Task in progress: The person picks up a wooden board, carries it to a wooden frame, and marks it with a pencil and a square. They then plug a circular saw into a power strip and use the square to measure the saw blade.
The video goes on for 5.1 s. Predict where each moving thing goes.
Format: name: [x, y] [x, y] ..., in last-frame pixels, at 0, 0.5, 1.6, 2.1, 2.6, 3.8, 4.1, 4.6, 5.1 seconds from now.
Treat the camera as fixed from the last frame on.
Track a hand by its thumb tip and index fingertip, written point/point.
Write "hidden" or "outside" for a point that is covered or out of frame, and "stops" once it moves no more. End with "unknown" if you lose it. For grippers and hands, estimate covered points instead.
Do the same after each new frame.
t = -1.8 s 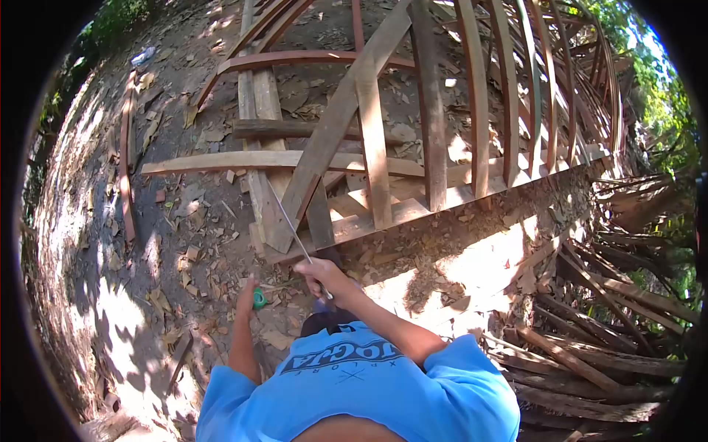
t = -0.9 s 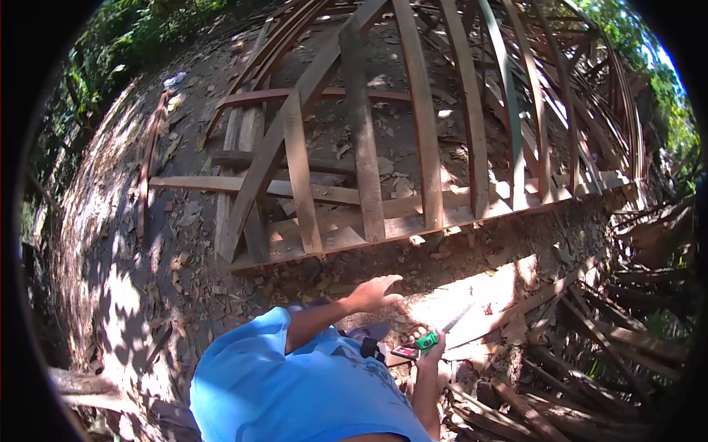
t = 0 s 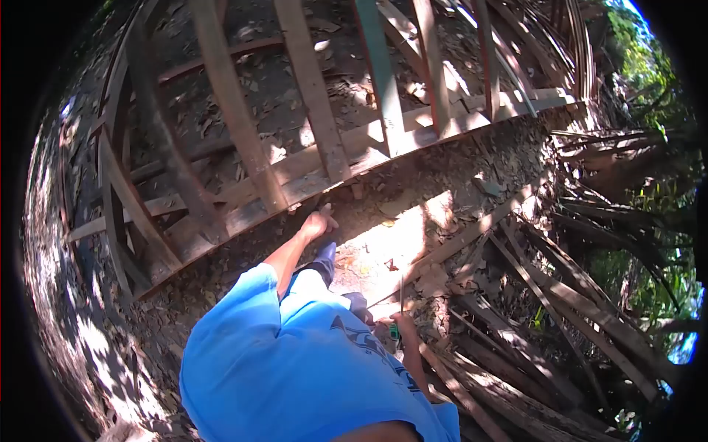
green tape measure: [395, 330] hidden hidden hidden [566, 140] [561, 127] [563, 117] [551, 90] [521, 44]
metal try square: [402, 298] hidden hidden hidden [553, 128] [549, 112] [554, 102] [539, 79] [504, 42]
left hand: [328, 206]/[333, 228] [353, 195]/[350, 205] [524, 105]/[514, 114] [512, 105]/[510, 111] [533, 100]/[533, 105] [529, 95]/[529, 101] [526, 104]/[526, 109] [476, 34]/[472, 40] [422, 28]/[415, 25]
right hand: [392, 315]/[392, 319] [459, 273]/[454, 278] [553, 195]/[550, 201] [560, 153]/[559, 157] [562, 137]/[561, 137] [556, 122]/[556, 124] [559, 110]/[558, 113] [545, 85]/[545, 87] [513, 43]/[514, 45]

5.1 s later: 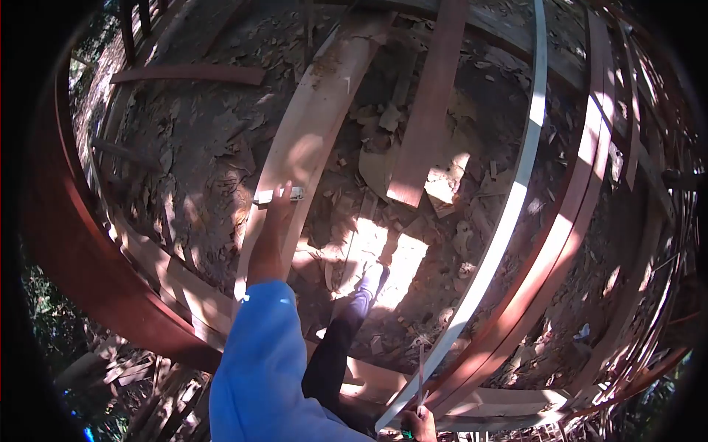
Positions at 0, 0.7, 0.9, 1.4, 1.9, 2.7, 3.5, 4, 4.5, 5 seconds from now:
green tape measure: [407, 434] [447, 398] [484, 375] [659, 229] [633, 55] hidden hidden hidden hidden hidden
metal try square: [420, 381] [536, 318] [583, 277] [669, 135] [609, 8] hidden hidden hidden hidden hidden
white power strip with cord: [280, 196] [342, 240] [453, 291] [627, 134] [589, 23] hidden hidden hidden hidden hidden
left hand: [298, 194]/[284, 181] [340, 272]/[351, 242] [463, 360]/[466, 306] [599, 167]/[559, 118] [517, 78]/[514, 76] outside/[562, 2] outside outside [425, 24]/[431, 31] outside
right hand: [406, 412]/[405, 415] [461, 364]/[451, 374] [537, 311]/[493, 325] [665, 165]/[645, 173] [615, 26]/[607, 33] unknown

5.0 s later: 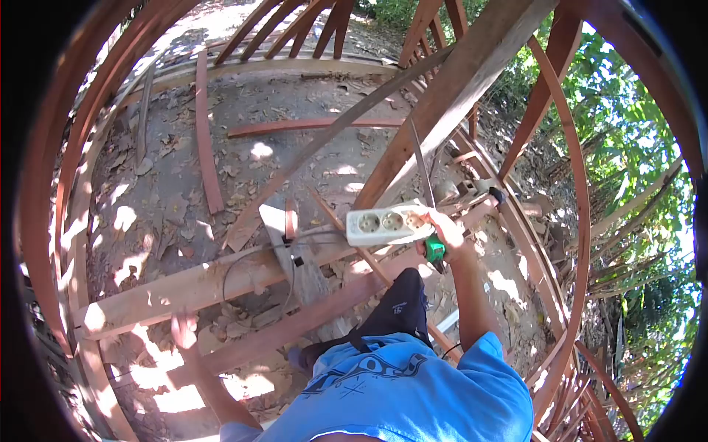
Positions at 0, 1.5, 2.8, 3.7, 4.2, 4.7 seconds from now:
green tape measure: [435, 250] hidden [475, 216] [526, 197] [542, 206] [539, 201]
metal try square: [424, 177] hidden [459, 192] [530, 169] [546, 180] [542, 175]
white power strip with cord: [391, 224] hidden [456, 208] [515, 177] [529, 189] [529, 191]

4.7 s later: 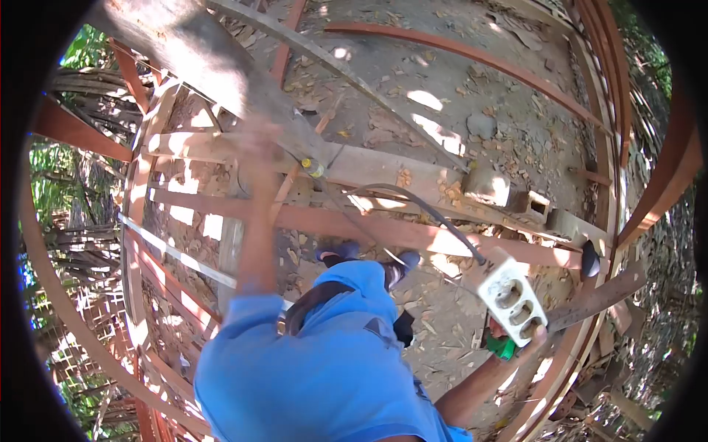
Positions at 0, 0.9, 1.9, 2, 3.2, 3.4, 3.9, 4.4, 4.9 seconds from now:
green tape measure: [501, 347] [533, 429] [511, 430] [510, 427] outside outside outside outside outside
metal try square: [586, 305] [549, 440] outside outside outside outside outside outside outside
white power strip with cord: [512, 301] [560, 426] [528, 438] [526, 436] outside outside outside outside outside
left hand: [290, 140]/[275, 116] [552, 357]/[537, 355] [517, 400]/[519, 393] [519, 394]/[521, 386] [608, 373]/[608, 367] [622, 350]/[618, 343] [664, 343]/[668, 332] unknown
right hand: [543, 333]/[521, 302] [544, 436]/[548, 421] [518, 441]/[522, 429] [517, 438]/[520, 427] outside outside outside outside outside

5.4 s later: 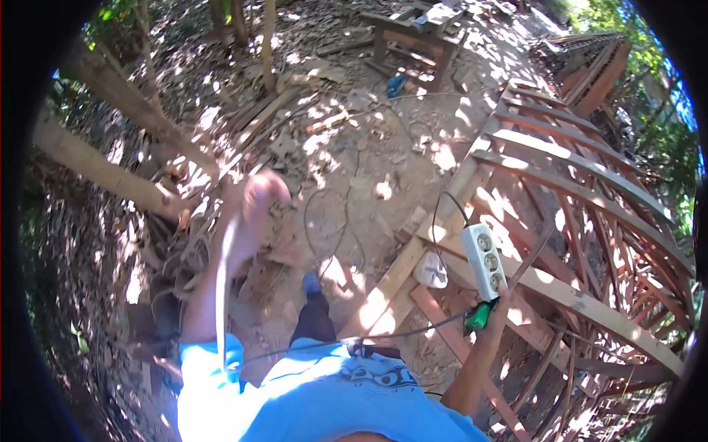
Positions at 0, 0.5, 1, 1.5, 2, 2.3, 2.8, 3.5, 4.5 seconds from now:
green tape measure: [478, 317] [479, 197] [515, 101] [528, 74] [531, 59] [539, 48] [542, 43] [557, 59] [586, 80]
metal try square: [527, 261] [528, 154] [541, 87] [548, 68] [545, 56] [547, 44] [548, 39] [566, 61] [595, 84]
white power strip with cord: [485, 261] [487, 148] [517, 81] [530, 64] [532, 53] [537, 42] [541, 37] [561, 58] [592, 85]
left hand: [248, 189]/[279, 196] [345, 68]/[354, 107] outside/[463, 12] outside/[492, 8] [505, 22]/[503, 29] [519, 23]/[518, 30] [513, 24]/[511, 25] [526, 22]/[524, 24] [548, 61]/[545, 60]
right hand: [506, 283]/[491, 279] [505, 167]/[488, 169] [528, 90]/[519, 92] [539, 70]/[531, 72] [538, 56]/[533, 57] [543, 45]/[538, 46] [545, 40]/[541, 40] [563, 60]/[559, 60] [592, 82]/[590, 84]

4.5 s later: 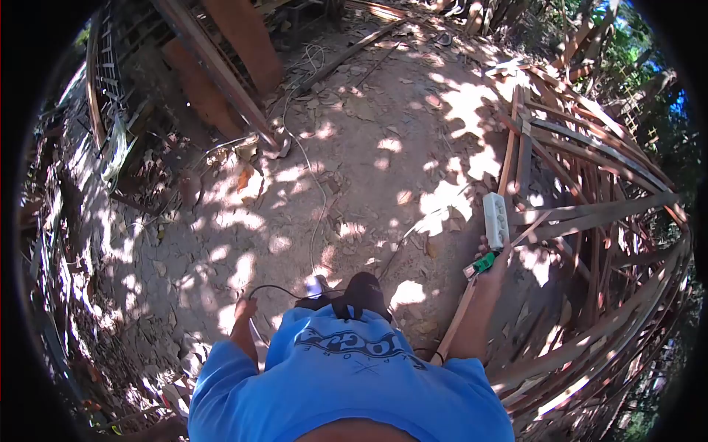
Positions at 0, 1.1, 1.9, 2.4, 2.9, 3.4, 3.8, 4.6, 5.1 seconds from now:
green tape measure: [483, 263] [473, 82] [453, 44] [451, 25] [454, 17] [456, 10] [452, 33] [452, 53] [452, 53]
metal try square: [524, 233] [482, 68] [459, 36] [452, 19] [457, 13] [460, 9] [457, 31] [453, 50] [453, 50]
white power strip with cord: [496, 220] [467, 67] [447, 38] [445, 22] [441, 12] [430, 52] stops
left hand: [255, 300]/[252, 307] [354, 144]/[347, 150] [375, 20]/[374, 24] [381, 29]/[378, 31] outside outside/[435, 3] [444, 25]/[443, 26] [434, 49]/[428, 50] [424, 42]/[426, 48]
right hand: [505, 239]/[492, 234] [477, 71]/[473, 75] [455, 39]/[454, 43] [450, 19]/[453, 26] [453, 14]/[454, 18] [460, 9]/[457, 11] [454, 32]/[454, 35] [440, 51]/[441, 51] [437, 39]/[438, 40]

